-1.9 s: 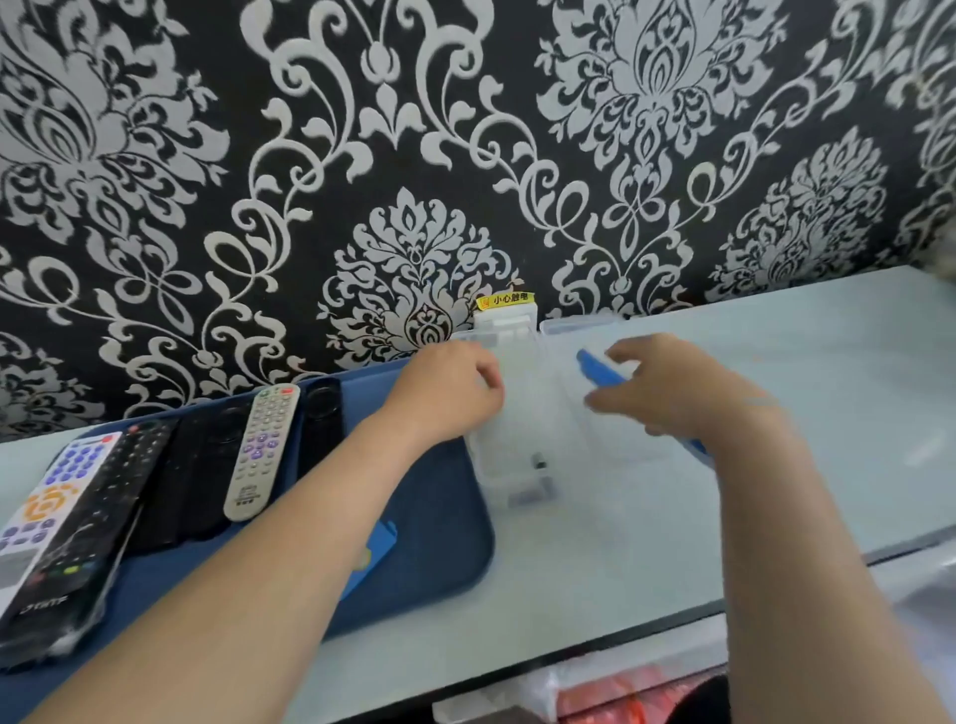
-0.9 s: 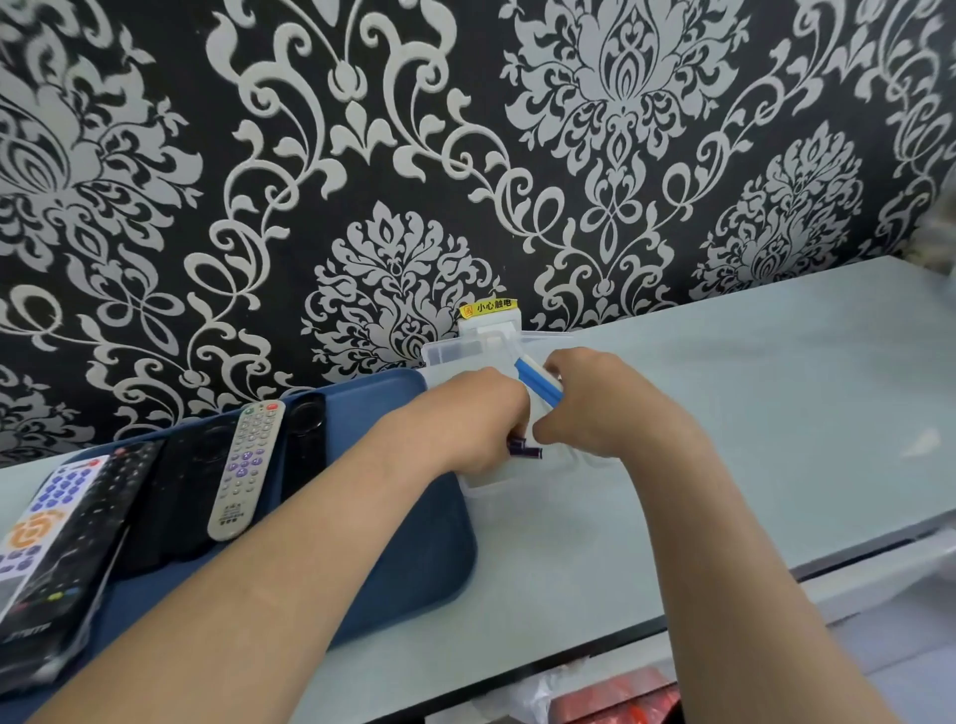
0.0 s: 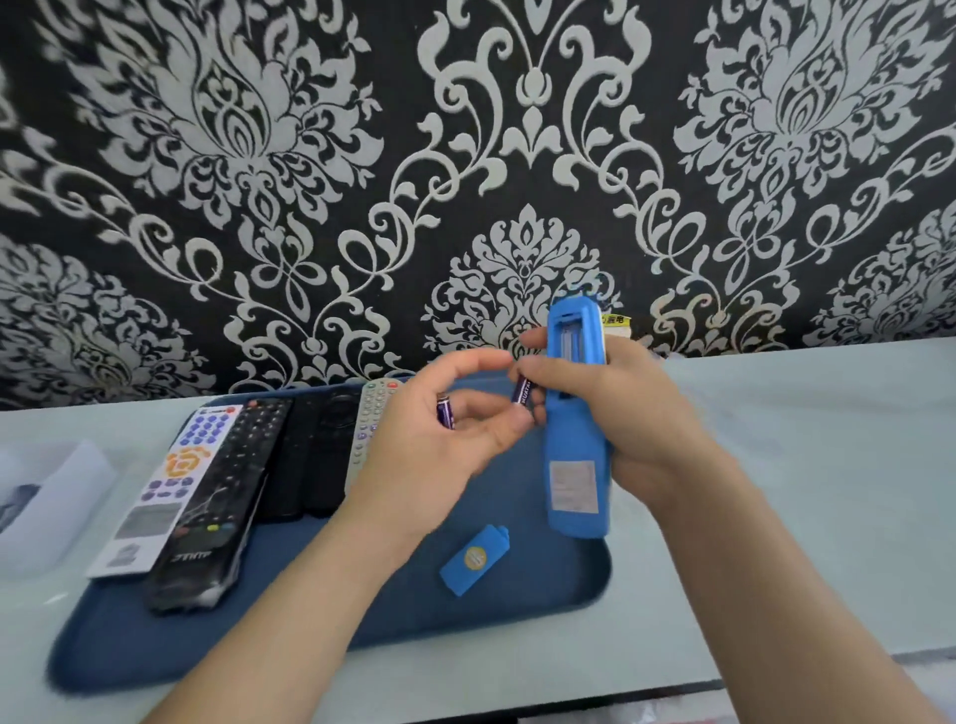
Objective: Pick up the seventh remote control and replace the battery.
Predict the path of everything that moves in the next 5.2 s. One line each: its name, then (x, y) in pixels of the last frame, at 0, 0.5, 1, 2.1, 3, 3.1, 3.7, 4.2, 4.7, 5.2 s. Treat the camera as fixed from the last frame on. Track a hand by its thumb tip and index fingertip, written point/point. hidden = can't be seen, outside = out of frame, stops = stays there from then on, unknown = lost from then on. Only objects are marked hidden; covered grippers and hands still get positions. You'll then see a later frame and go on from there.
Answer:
blue and white remote control: (577, 418) (499, 425) (487, 439) (433, 443) (457, 431) (456, 428) (453, 425) (459, 434) (455, 454) (443, 431)
purple AAA battery: (523, 391) (454, 356) (488, 369) (416, 391) (454, 361) (448, 360) (429, 369) (437, 373) (423, 408) (413, 411)
purple AAA battery: (445, 412) (385, 389) (426, 424) hidden (395, 344) (394, 360) (411, 368) (430, 381) (415, 419) (408, 423)
left hand: (527, 412)/(523, 364) (440, 362)/(456, 331) (478, 396)/(488, 366) (407, 354)/(400, 325) (375, 336)/(399, 337) (377, 322)/(412, 349) (409, 359)/(410, 315) (415, 378)/(419, 358) (404, 390)/(409, 359) (387, 405)/(397, 372)
right hand: (518, 362)/(515, 346) (507, 295)/(441, 342) (507, 311)/(433, 356) (419, 401)/(376, 377) (428, 381)/(425, 360) (438, 391)/(416, 357) (426, 403)/(400, 347) (429, 397)/(415, 363) (426, 419)/(389, 384) (435, 455)/(417, 395)

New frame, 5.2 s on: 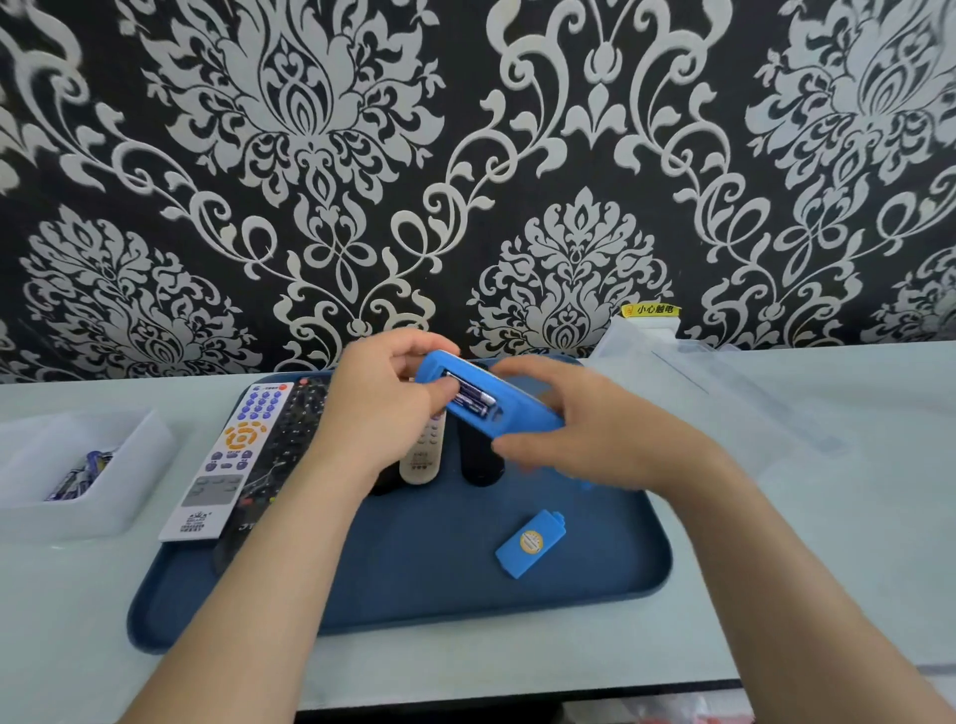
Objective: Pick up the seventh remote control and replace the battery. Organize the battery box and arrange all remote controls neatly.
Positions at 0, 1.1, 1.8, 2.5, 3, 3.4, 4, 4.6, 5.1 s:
blue and white remote control: (508, 413) (597, 384) (560, 399) (548, 399) (520, 414) (515, 402) stops
blue battery cover: (530, 543) (492, 473) (556, 435) hidden hidden hidden hidden hidden hidden
purple AAA battery: (474, 393) (577, 421) hidden hidden hidden hidden hidden hidden hidden
purple AAA battery: (468, 405) (594, 425) hidden hidden hidden hidden hidden hidden hidden
long clear plastic box with hinged lid: (695, 403) (695, 403) (695, 403) (695, 403) (695, 403) (695, 403) (714, 399) (668, 384) (650, 379)
left hand: (447, 386)/(460, 353) (503, 483)/(510, 434) (558, 437)/(570, 382) (555, 442)/(554, 446) (529, 462)/(532, 421) (561, 430)/(589, 387) (728, 433)/(693, 416) (628, 401)/(632, 336) (616, 440)/(659, 361)
right hand: (498, 437)/(480, 377) (605, 304)/(572, 326) (568, 315)/(529, 335) (517, 385)/(539, 382) (547, 419)/(524, 424) (758, 359)/(743, 328) (841, 386)/(880, 346) (670, 423)/(663, 380) (661, 405)/(651, 387)

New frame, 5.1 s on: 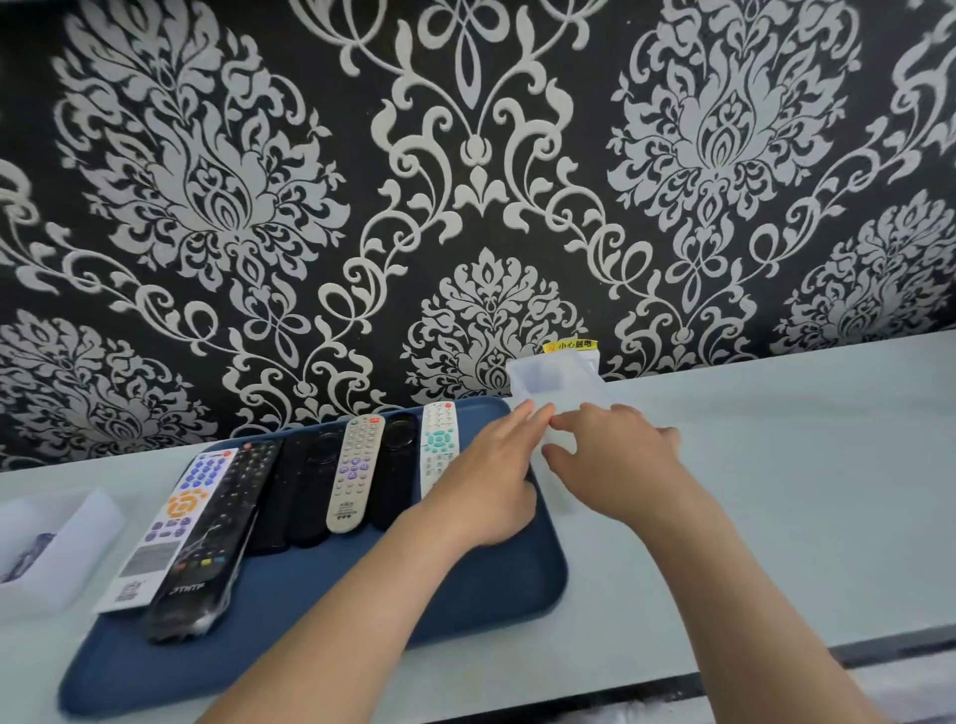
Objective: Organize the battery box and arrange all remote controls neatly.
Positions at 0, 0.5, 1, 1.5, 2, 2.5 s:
small translucent lidded box of batteries: (45, 552) (45, 552) (73, 545) (101, 526) (126, 506) (127, 503)
left hand: (518, 473)/(552, 396) (252, 478)/(282, 448) outside outside/(22, 501) (82, 529)/(70, 504) (91, 537)/(71, 527)
right hand: (552, 436)/(552, 420) (353, 451)/(330, 424) outside/(53, 472) (19, 588)/(98, 431) (103, 531)/(103, 512) (114, 534)/(104, 495)

